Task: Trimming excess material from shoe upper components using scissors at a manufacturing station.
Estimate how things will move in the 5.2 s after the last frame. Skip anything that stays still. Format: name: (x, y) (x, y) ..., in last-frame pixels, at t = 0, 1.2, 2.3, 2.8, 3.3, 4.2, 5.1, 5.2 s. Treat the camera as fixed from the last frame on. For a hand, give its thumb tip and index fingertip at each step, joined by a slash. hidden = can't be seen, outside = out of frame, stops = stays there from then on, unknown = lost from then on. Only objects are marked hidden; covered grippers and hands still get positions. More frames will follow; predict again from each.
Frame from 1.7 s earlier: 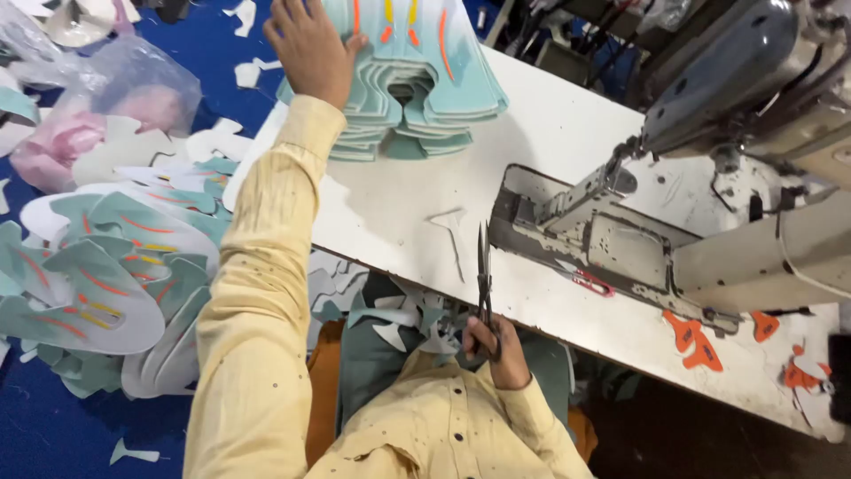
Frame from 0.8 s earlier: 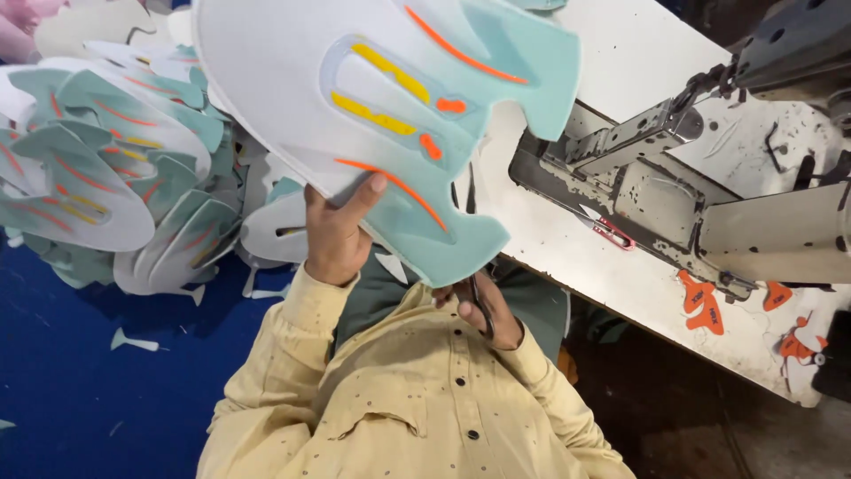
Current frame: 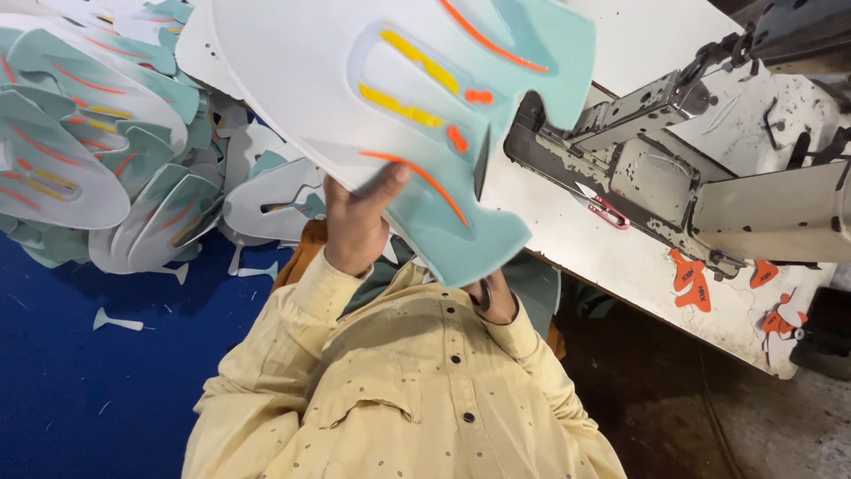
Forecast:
black metal scissors: (480, 180) (486, 226) (477, 223) (472, 218) (479, 221) (484, 169) stops
white and mint shoe upper: (412, 100) (460, 146) (464, 161) (457, 160) (470, 181) (478, 173) (490, 176) (502, 169)
left hand: (405, 176)/(399, 155) (414, 172)/(410, 161) (418, 179)/(416, 171) (415, 137)/(408, 94) (433, 159)/(434, 121) (428, 189)/(426, 151) (422, 187)/(416, 144) (421, 194)/(415, 156)
right hand: (463, 274)/(453, 250) (471, 272)/(457, 249) (462, 263)/(467, 274) (460, 258)/(467, 265) (460, 264)/(458, 265) (460, 252)/(452, 236) (458, 268)/(456, 265) (460, 270)/(458, 266)

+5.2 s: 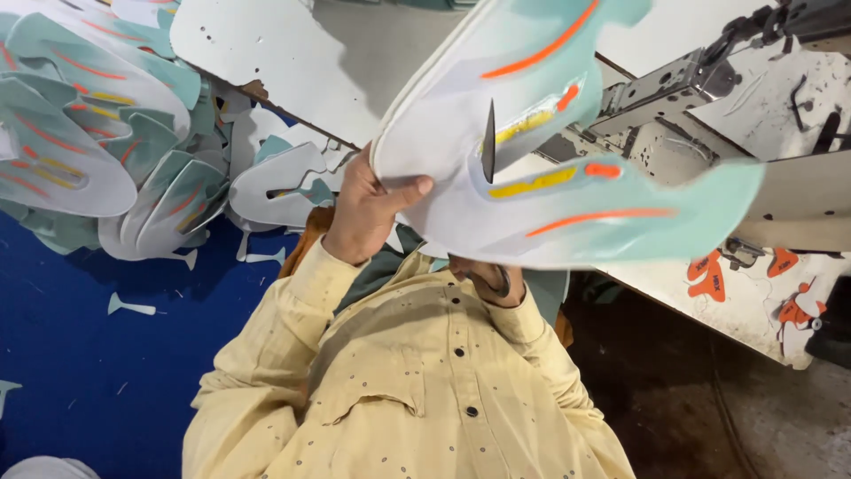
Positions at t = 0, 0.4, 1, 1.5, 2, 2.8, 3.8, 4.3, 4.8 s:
black metal scissors: (488, 157) (491, 159) (493, 147) (495, 159) (498, 169) (500, 174) (467, 244) (491, 198) (488, 214)
white and mint shoe upper: (512, 160) (510, 150) (498, 139) (492, 157) (493, 174) (478, 210) (328, 179) (56, 165) (56, 165)
left hand: (427, 186)/(420, 145) (440, 169)/(441, 115) (443, 172)/(445, 167) (441, 155)/(445, 131) (446, 169)/(452, 153) (435, 186)/(439, 166) (257, 170)/(240, 139) unknown
right hand: (466, 261)/(464, 257) (473, 222)/(463, 207) (480, 210)/(470, 192) (512, 237)/(501, 219) (499, 221)/(487, 194) (508, 229)/(500, 205) (460, 238)/(460, 235) (480, 239)/(481, 251) (482, 250)/(482, 265)

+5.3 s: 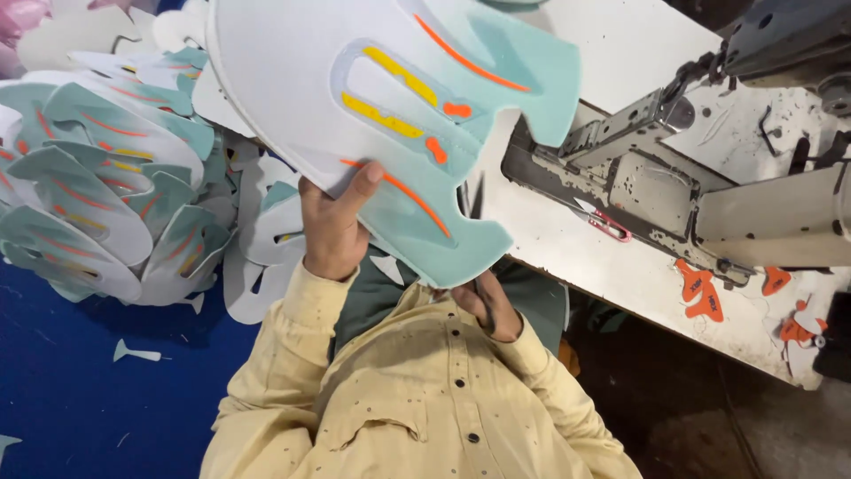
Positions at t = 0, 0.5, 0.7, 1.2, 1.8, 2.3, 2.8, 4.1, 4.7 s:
black metal scissors: (465, 202) (475, 198) (477, 201) (478, 208) (477, 234) (474, 241) (476, 241) (472, 243) (491, 214)
white and mint shoe upper: (396, 109) (423, 127) (427, 129) (431, 132) (455, 151) (460, 169) (465, 180) (461, 202) (474, 212)
left hand: (375, 174)/(369, 158) (397, 188)/(394, 169) (400, 187)/(396, 172) (404, 189)/(401, 172) (406, 178)/(402, 164) (412, 185)/(410, 176) (419, 200)/(416, 194) (423, 187)/(421, 147) (435, 181)/(431, 157)
right hand: (460, 288)/(444, 277) (465, 285)/(459, 266) (465, 286)/(461, 270) (470, 279)/(456, 276) (464, 276)/(462, 274) (463, 281)/(470, 286) (457, 279)/(462, 284) (454, 276)/(451, 271) (484, 292)/(482, 246)

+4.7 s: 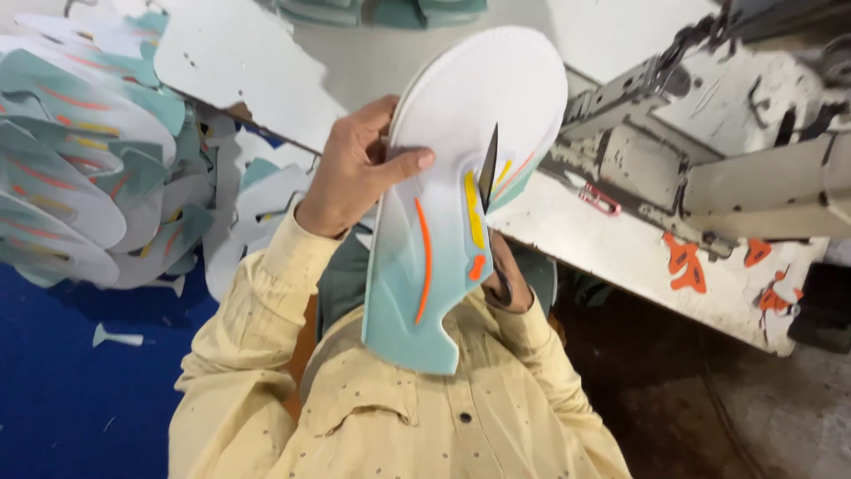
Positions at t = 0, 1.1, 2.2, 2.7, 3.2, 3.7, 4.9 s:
black metal scissors: (487, 193) (479, 157) (473, 164) (476, 142) (483, 162) (490, 184) (465, 176)
white and mint shoe upper: (472, 193) (479, 170) (501, 161) (485, 121) (486, 150) (485, 183) (447, 204)
left hand: (432, 160)/(428, 134) (414, 161)/(416, 129) (427, 179)/(427, 131) (427, 158)/(423, 134) (442, 171)/(444, 147) (444, 196)/(449, 176) (397, 191)/(408, 167)
right hand: (479, 273)/(477, 226) (453, 250)/(453, 235) (465, 250)/(453, 233) (493, 252)/(480, 234) (504, 260)/(491, 239) (485, 237)/(469, 210) (483, 223)/(484, 215)

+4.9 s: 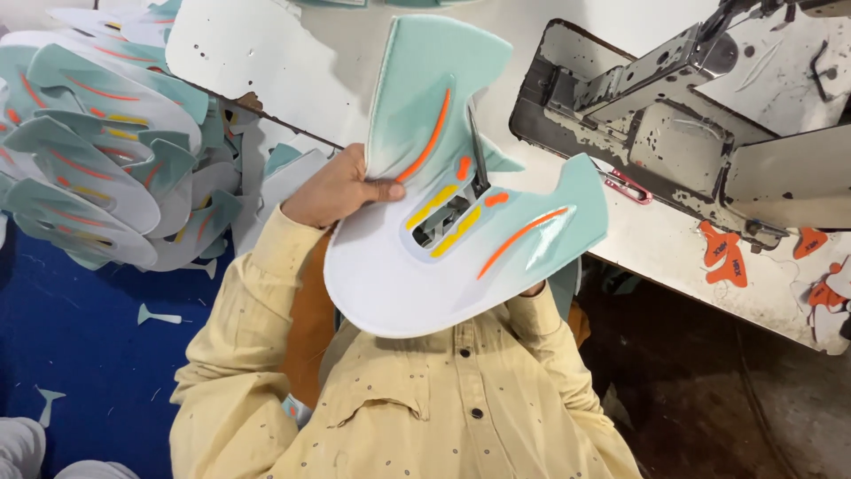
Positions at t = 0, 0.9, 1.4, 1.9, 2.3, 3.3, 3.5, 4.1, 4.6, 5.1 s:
black metal scissors: (479, 176) (455, 195) (465, 197) (495, 179) (455, 198) (486, 162) (473, 186) (480, 203) (480, 207) (481, 213)
white and mint shoe upper: (449, 213) (60, 188) outside stops
white and mint shoe upper: hidden hidden outside outside (334, 68) (407, 96) (407, 94) (443, 111) (459, 124) (467, 154)
left hand: (405, 195)/(416, 171) (25, 201)/outside outside unknown
right hand: (497, 224)/(499, 216) (450, 235)/(458, 242) (458, 238)/(465, 244) (478, 222)/(479, 231) (468, 263)/(456, 260) (473, 260)/(471, 236) (469, 260)/(470, 230) (469, 251)/(468, 252) (474, 259)/(478, 261) (464, 258)/(470, 263)

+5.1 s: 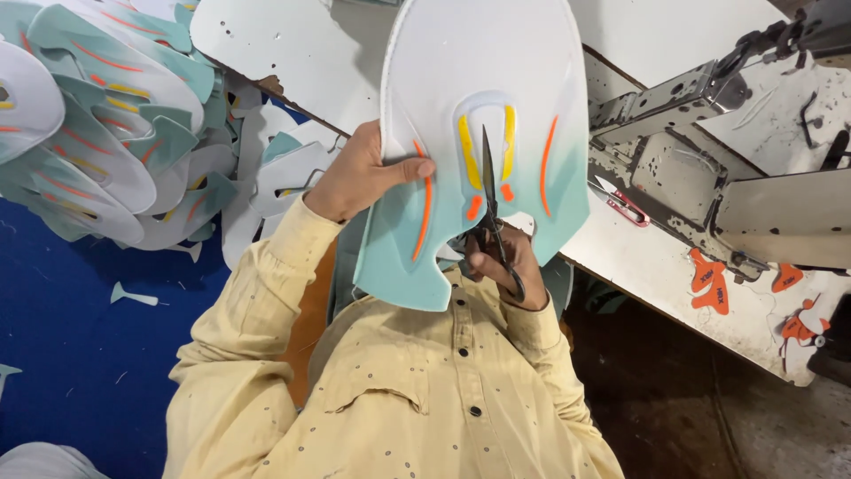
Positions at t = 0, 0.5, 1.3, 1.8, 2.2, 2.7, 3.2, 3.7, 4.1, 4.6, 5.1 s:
black metal scissors: (492, 213) (485, 202) (492, 190) (504, 146) (500, 150) (505, 160) (493, 170) (498, 152) (499, 138) (512, 173) (510, 178)
white and mint shoe upper: (484, 153) (479, 149) (484, 183) (500, 163) (506, 165) (521, 168) (521, 166) (519, 129) (501, 116) (504, 173) (499, 190)
left hand: (432, 165)/(427, 155) (432, 162)/(428, 147) (452, 161)/(450, 120) (448, 163)/(445, 118) (438, 157)/(435, 117) (431, 160)/(428, 118) (443, 162)/(444, 118) (447, 153)/(443, 124) (444, 138)/(444, 114) (459, 172)/(464, 152) (458, 181)/(461, 166)
right hand: (472, 256)/(476, 261) (465, 249)/(475, 264) (467, 252)/(467, 234) (473, 235)/(466, 225) (461, 242)/(454, 235) (464, 252)/(462, 247) (480, 244)/(477, 225) (503, 201)/(482, 178) (499, 211)/(483, 192) (508, 239)/(495, 224) (500, 255)/(490, 245)

